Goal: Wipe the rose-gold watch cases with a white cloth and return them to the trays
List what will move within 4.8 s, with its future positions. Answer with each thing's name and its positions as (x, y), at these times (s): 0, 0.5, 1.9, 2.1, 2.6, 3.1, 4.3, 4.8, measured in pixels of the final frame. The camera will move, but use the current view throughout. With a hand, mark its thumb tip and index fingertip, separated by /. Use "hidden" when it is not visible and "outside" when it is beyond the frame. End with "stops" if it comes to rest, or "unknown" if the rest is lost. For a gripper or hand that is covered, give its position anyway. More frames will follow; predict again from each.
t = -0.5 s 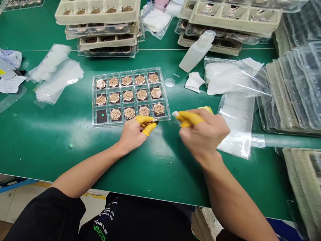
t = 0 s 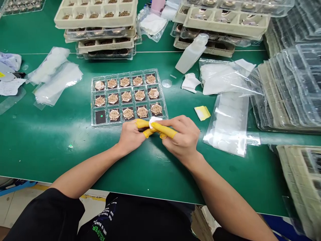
white wiping cloth: (154, 121) (154, 121) (156, 119) (155, 120) (156, 120) (155, 117) (172, 114) (170, 112)
rose-gold watch case: (149, 128) (147, 127) (151, 123) (146, 127) (151, 123) (151, 119) (149, 121) (97, 106)
left hand: (154, 129)/(155, 127) (154, 129)/(155, 126) (153, 126)/(154, 121) (149, 127)/(152, 126) (154, 127)/(153, 121) (155, 126)/(151, 120) (156, 124)/(148, 118) (104, 111)/(107, 103)
right hand: (166, 130)/(153, 125) (166, 127)/(155, 123) (166, 124)/(159, 120) (164, 131)/(151, 123) (162, 124)/(157, 120) (161, 123)/(157, 119) (174, 113)/(175, 108) (174, 110)/(175, 105)

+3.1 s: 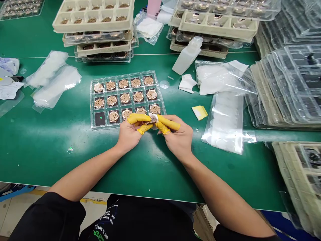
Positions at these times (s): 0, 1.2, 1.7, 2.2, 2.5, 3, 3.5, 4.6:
white wiping cloth: (154, 118) (170, 115) (168, 113) (168, 110) (170, 109) (162, 117) (164, 116) (166, 120)
rose-gold watch case: (150, 120) (148, 122) (97, 109) (101, 121) stops
rose-gold watch case: (99, 103) (99, 103) (99, 103) (99, 103) (97, 93) (157, 119) stops
left hand: (154, 127)/(151, 121) (155, 124)/(148, 119) (103, 113)/(106, 105) (104, 104)/(98, 101) (106, 102)/(104, 97) (158, 124)/(159, 118) stops
right hand: (160, 124)/(156, 120) (173, 114)/(173, 108) (173, 111)/(173, 105) (173, 109)/(173, 103) (177, 107)/(175, 102) (169, 121)/(167, 117) (174, 122)/(164, 117) (170, 118)/(168, 117)

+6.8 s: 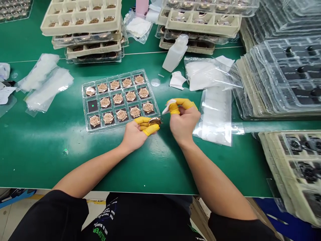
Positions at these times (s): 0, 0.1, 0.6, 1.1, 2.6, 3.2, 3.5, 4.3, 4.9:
white wiping cloth: (169, 106) (178, 104) (166, 109) (168, 113) (156, 127) (161, 126) (163, 119) (147, 126) (146, 124)
rose-gold watch case: (155, 121) (151, 119) (149, 123) (92, 108) stops
rose-gold watch case: (105, 102) (105, 102) (105, 102) (105, 102) (145, 123) (147, 122) (150, 124) (144, 129) (143, 128)
left hand: (160, 127)/(153, 122) (158, 124)/(151, 120) (154, 123)/(151, 117) (93, 107)/(93, 103) (151, 127)/(147, 121) (152, 127)/(147, 122) (154, 129)/(150, 124) (149, 131)/(153, 127) (148, 129)/(151, 125)
right hand: (171, 104)/(169, 105) (177, 99)/(177, 99) (171, 108)/(174, 104) (167, 111)/(173, 102) (152, 128)/(152, 121) (163, 121)/(164, 120) (172, 116)/(170, 110) (159, 130)/(146, 129) (160, 128)/(147, 124)

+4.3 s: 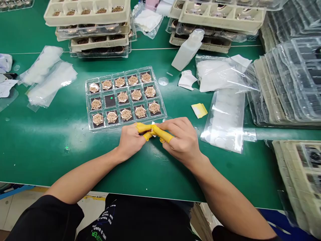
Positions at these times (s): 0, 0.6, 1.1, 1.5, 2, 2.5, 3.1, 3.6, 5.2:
white wiping cloth: (153, 127) (152, 126) (163, 122) (155, 126) (156, 125) (157, 124) (157, 124) (156, 124) hidden
rose-gold watch case: (149, 131) (148, 129) (150, 120) (151, 127) (150, 123) (151, 123) (151, 125) (151, 126) hidden
left hand: (154, 132)/(159, 128) (153, 130)/(156, 127) (154, 125)/(149, 119) (154, 130)/(155, 125) (153, 126)/(152, 121) (153, 127)/(150, 122) (153, 128)/(155, 122) (152, 128)/(156, 124) unknown
right hand: (166, 132)/(152, 130) (167, 131)/(153, 126) (172, 123)/(163, 121) (160, 126)/(156, 123) (161, 124)/(159, 120) (158, 124)/(157, 120) (166, 124)/(158, 120) (169, 129)/(155, 124) unknown

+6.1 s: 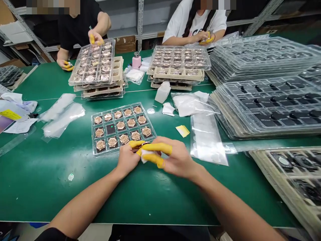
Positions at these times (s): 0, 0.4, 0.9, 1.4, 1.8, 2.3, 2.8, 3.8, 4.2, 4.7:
white wiping cloth: (146, 156) (143, 147) (146, 144) (152, 143) (149, 144) (149, 145) (160, 136) (149, 148) (157, 143) (168, 135)
rose-gold watch case: (141, 146) (139, 150) (142, 145) (146, 146) (144, 144) (144, 148) (139, 143) (146, 154) (122, 130) (110, 128)
left hand: (145, 149)/(146, 144) (142, 150)/(147, 151) (147, 148)/(146, 143) (146, 150)/(148, 146) (146, 148)/(146, 143) (147, 151)/(150, 148) (147, 144)/(142, 138) (157, 157)/(150, 151) (127, 133)/(126, 129) (109, 130)/(111, 126)
right hand: (147, 154)/(143, 154) (153, 148)/(144, 146) (151, 144)/(147, 142) (161, 146)/(150, 144) (151, 143)/(149, 142) (161, 146)/(149, 143) (160, 135)/(161, 130) (151, 147)/(148, 147) unknown

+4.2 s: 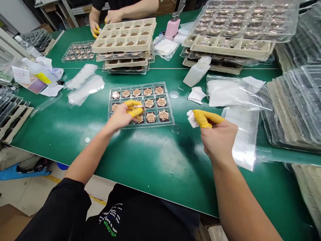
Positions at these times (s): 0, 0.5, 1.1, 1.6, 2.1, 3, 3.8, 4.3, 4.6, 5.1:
white wiping cloth: (172, 127) (188, 120) (171, 124) (171, 133) (167, 129) hidden (206, 60) (207, 59) (207, 58) (172, 127)
rose-gold watch case: (138, 107) (126, 104) stops
rose-gold watch case: (137, 103) (137, 103) (137, 103) (137, 103) (137, 103) (137, 104) (156, 133) (156, 130) (154, 125) (156, 129)
left hand: (142, 111)/(142, 107) (124, 106)/(127, 102) (168, 119)/(166, 120) (168, 124)/(169, 126) (162, 122)/(163, 120) (140, 103)/(136, 103) (163, 137)/(164, 134) (162, 134)/(163, 133) (159, 129)/(161, 128) (160, 133)/(161, 128)

